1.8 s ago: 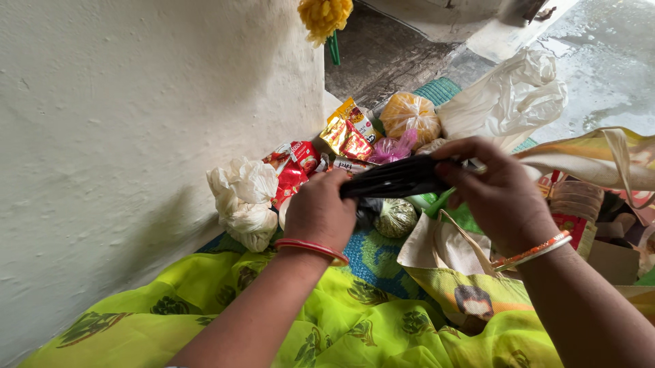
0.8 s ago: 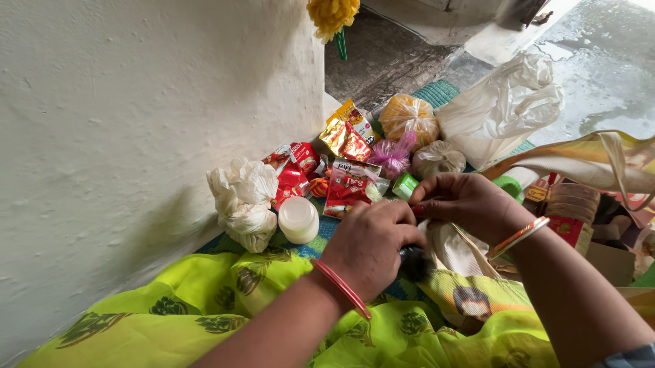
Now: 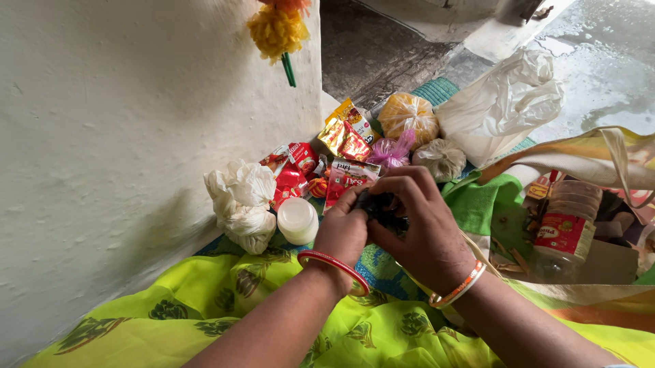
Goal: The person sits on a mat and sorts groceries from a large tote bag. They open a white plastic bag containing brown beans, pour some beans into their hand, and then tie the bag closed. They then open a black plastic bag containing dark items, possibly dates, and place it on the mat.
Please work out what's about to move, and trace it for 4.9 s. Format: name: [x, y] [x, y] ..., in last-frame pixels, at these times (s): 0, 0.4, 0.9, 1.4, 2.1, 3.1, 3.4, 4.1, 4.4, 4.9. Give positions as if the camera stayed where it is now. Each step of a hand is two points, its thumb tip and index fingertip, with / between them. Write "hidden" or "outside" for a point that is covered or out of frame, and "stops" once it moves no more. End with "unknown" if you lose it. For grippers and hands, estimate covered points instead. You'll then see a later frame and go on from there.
small black plastic bag: [383, 210] [382, 196] [371, 200] [383, 196] [404, 213] [388, 190] [397, 196] [382, 187] [393, 195] [374, 157]
left hand: [368, 207]/[379, 184] [374, 193]/[386, 187] [371, 204]/[374, 188] [383, 198]/[381, 192] [401, 200]/[405, 197] [384, 188]/[388, 165] [392, 190]/[405, 166] [394, 211]/[395, 190] [394, 200]/[392, 186] [358, 156]/[371, 151]
right hand: [371, 224]/[377, 188] [383, 209]/[397, 177] [380, 215]/[383, 190] [397, 203]/[400, 191] [421, 186]/[419, 181] [397, 212]/[397, 181] [407, 195]/[408, 180] [400, 202]/[402, 190] [408, 190]/[403, 184] [415, 183]/[415, 139]

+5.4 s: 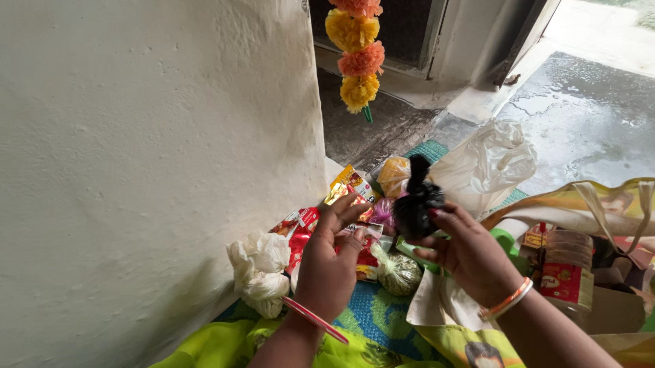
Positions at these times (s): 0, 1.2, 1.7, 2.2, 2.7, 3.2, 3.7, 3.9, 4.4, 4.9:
small black plastic bag: [417, 206] [366, 270] [365, 281] [358, 281] stops
clear plastic bottle with red label: [565, 280] [565, 280] [565, 280] [565, 280] [565, 280] [570, 278] [574, 277] [581, 276] [579, 272] [571, 269]
white packet with red lettering: hidden hidden hidden hidden hidden hidden [505, 224] [505, 224] [486, 224] [492, 225]
left hand: [361, 233]/[358, 199] [355, 285]/[350, 261] [365, 287]/[357, 267] [439, 304]/[433, 274] [528, 269]/[519, 248] [508, 254]/[510, 235] [469, 225]/[467, 207] [485, 238]/[484, 226] [530, 243]/[507, 224] [512, 258]/[500, 250]
right hand: [440, 213]/[425, 205] [382, 280]/[386, 269] [364, 310]/[358, 274] [472, 278]/[454, 258] [562, 240]/[549, 231] [528, 257]/[506, 237] [577, 261]/[563, 233] [589, 264]/[574, 235] [603, 273]/[578, 242] [594, 256]/[573, 237]

